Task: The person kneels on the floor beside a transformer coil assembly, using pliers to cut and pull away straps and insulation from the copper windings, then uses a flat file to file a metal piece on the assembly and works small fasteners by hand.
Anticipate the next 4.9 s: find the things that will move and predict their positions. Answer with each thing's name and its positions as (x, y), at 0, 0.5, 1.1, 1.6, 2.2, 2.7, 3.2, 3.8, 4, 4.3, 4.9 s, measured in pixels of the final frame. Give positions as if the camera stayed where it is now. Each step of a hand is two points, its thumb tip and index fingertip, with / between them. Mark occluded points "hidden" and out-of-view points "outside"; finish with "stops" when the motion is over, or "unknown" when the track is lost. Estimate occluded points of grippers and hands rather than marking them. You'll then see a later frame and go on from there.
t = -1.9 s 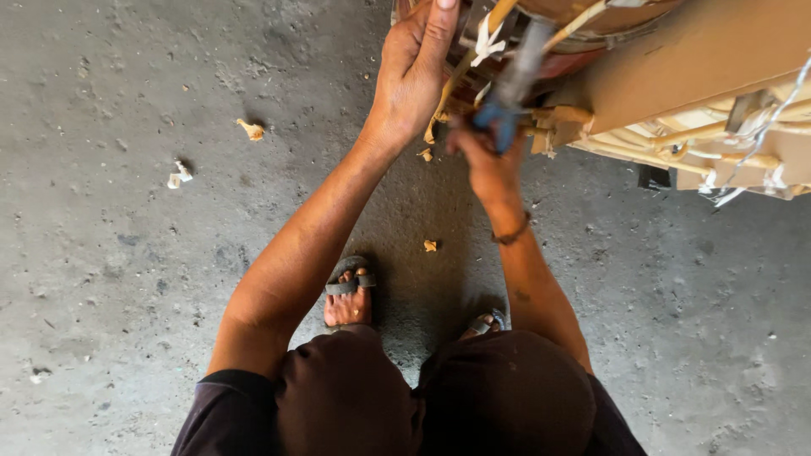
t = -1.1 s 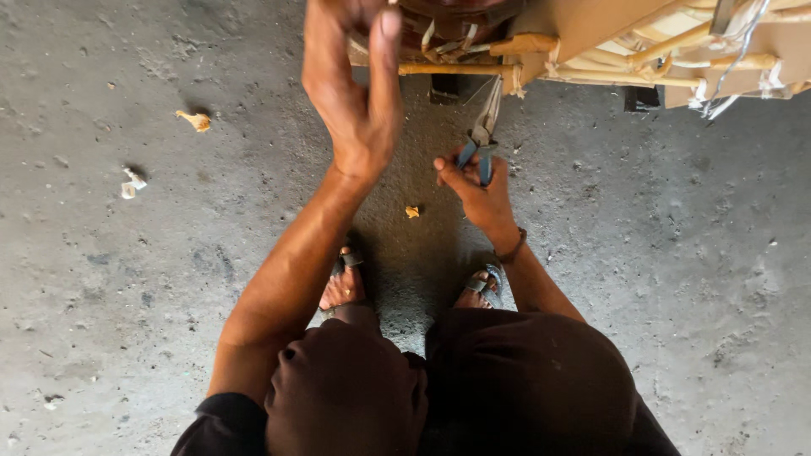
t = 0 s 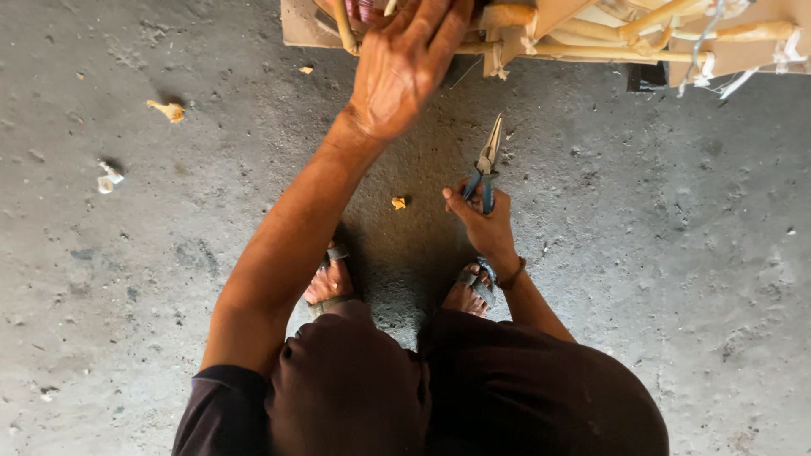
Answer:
blue-handled needle-nose pliers: (485, 165) (489, 163) (481, 167) (479, 169) (475, 166) (480, 171) (481, 171) (477, 170) (478, 170) (474, 173) (518, 164)
left hand: (437, 36)/outside (439, 101)/(444, 86) (411, 37)/(403, 40) (397, 58)/(408, 17) (403, 31)/(403, 13) (401, 17)/(385, 22) (426, 38)/(443, 7) (438, 78)/(440, 52) (430, 113)/(432, 97) (435, 73)/(456, 32) (464, 28)/outside
right hand: (448, 194)/(454, 199) (450, 193)/(455, 198) (444, 201)/(450, 203) (443, 201)/(448, 204) (440, 202)/(445, 206) (444, 205)/(449, 208) (445, 203)/(450, 206) (442, 203)/(446, 206) (442, 203)/(447, 208) (440, 204)/(447, 206) (469, 182)/(478, 188)

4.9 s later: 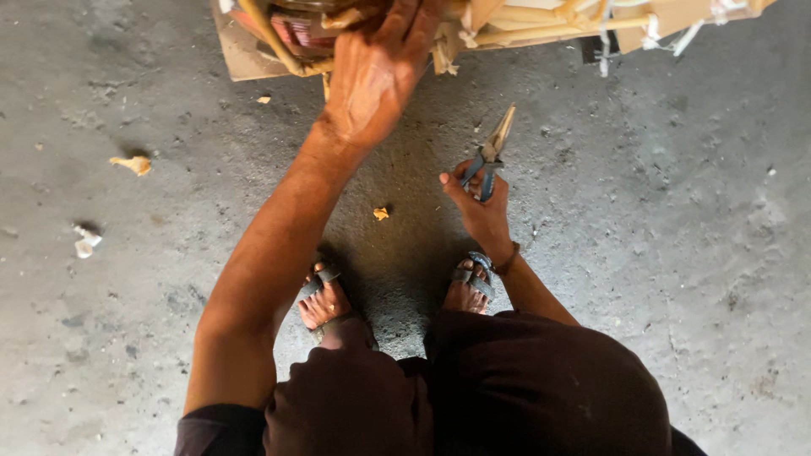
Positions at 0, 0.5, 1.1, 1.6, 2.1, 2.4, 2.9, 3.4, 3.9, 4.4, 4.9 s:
blue-handled needle-nose pliers: (489, 153) (514, 93) (521, 50) (559, 45) (555, 36) (509, 33) (548, 36) (554, 22) (598, 14) (591, 27) (576, 25)
left hand: (406, 29)/outside (417, 37)/(437, 1) (405, 22)/outside (400, 43)/(414, 22) (420, 21)/outside (418, 15)/(414, 27) (425, 44)/(424, 35) (437, 70)/(463, 24) (360, 54)/(358, 53) (363, 42)/(357, 42) (375, 34)/(357, 52)
right hand: (445, 180)/(455, 184) (505, 68)/(518, 42) (498, 30)/(511, 6) (525, 33)/(514, 47) (523, 17)/(519, 34) (476, 33)/(486, 7) (504, 14)/(516, 12) outside (550, 3)/outside (544, 6)/outside (526, 8)/(536, 1)

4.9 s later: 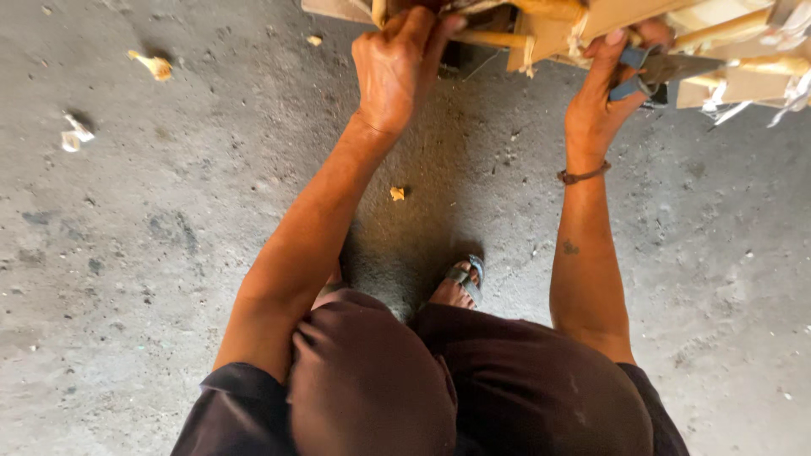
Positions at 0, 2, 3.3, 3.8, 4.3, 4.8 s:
blue-handled needle-nose pliers: (656, 68) (474, 148) outside outside outside (517, 30)
left hand: (465, 12)/(439, 25) outside outside outside outside outside
right hand: (616, 35)/(626, 32) (435, 168)/(438, 173) (417, 31)/(418, 32) (383, 44)/(394, 55) (406, 35)/(419, 39) (444, 3)/outside

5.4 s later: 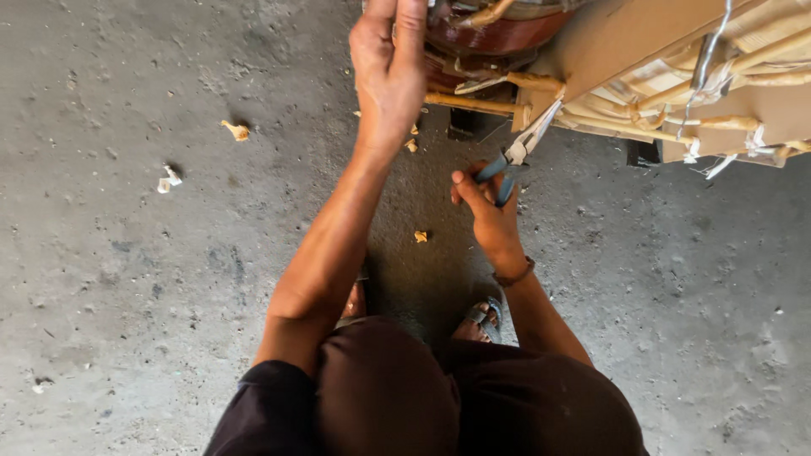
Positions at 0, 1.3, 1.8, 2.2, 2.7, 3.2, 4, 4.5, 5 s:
blue-handled needle-nose pliers: (516, 152) (514, 206) (498, 172) (483, 185) (507, 191) (507, 163) (574, 224) outside outside
right hand: (459, 180)/(466, 182) (463, 249)/(474, 247) (449, 213)/(457, 211) (442, 221)/(453, 222) (461, 227)/(470, 226) (453, 194)/(464, 193) (580, 238)/(558, 237) outside outside

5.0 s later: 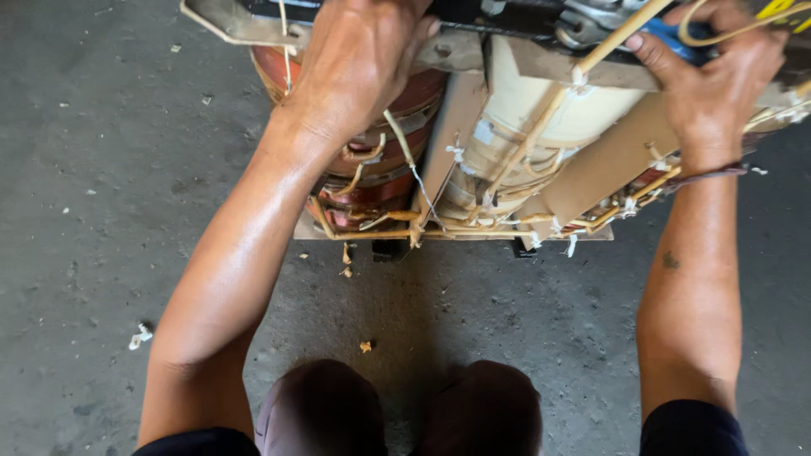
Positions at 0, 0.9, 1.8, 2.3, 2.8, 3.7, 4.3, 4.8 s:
blue-handled needle-nose pliers: (659, 30) (608, 47) (603, 40) (675, 43) (696, 58) (629, 35) hidden hidden
flat dark metal file: hidden hidden hidden hidden hidden hidden (416, 266) (410, 219)
right hand: (634, 57)/(675, 40) (750, 121)/(759, 117) (632, 52)/(657, 37) (685, 73)/(717, 67) (718, 81)/(744, 75) (691, 125)/(684, 122) (415, 284)/(426, 287) (410, 248)/(411, 249)

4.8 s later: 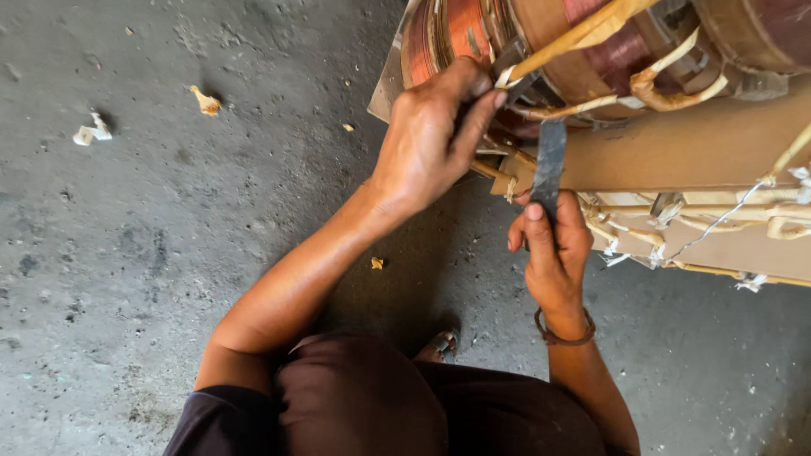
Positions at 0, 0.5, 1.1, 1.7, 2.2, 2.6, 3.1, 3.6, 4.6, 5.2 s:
flat dark metal file: (549, 171) (587, 146) (557, 123) (565, 133) (535, 108) (522, 120) (509, 117) (512, 112) (558, 125) (517, 103)
left hand: (501, 94)/(479, 93) (512, 92)/(492, 87) (526, 101)/(498, 113) (509, 105)/(495, 107) (498, 144)/(484, 114) (489, 128)/(480, 121) (484, 129)/(478, 122) (480, 121)/(471, 115) (510, 108)/(489, 74) (482, 126)/(479, 109)
right hand: (529, 208)/(522, 207) (554, 183)/(550, 180) (530, 163)/(522, 159) (531, 169)/(526, 158) (511, 149)/(507, 153) (495, 149)/(534, 130) (488, 148)/(521, 135) (496, 142)/(528, 124) (530, 162)/(530, 156) (502, 135)/(517, 127)

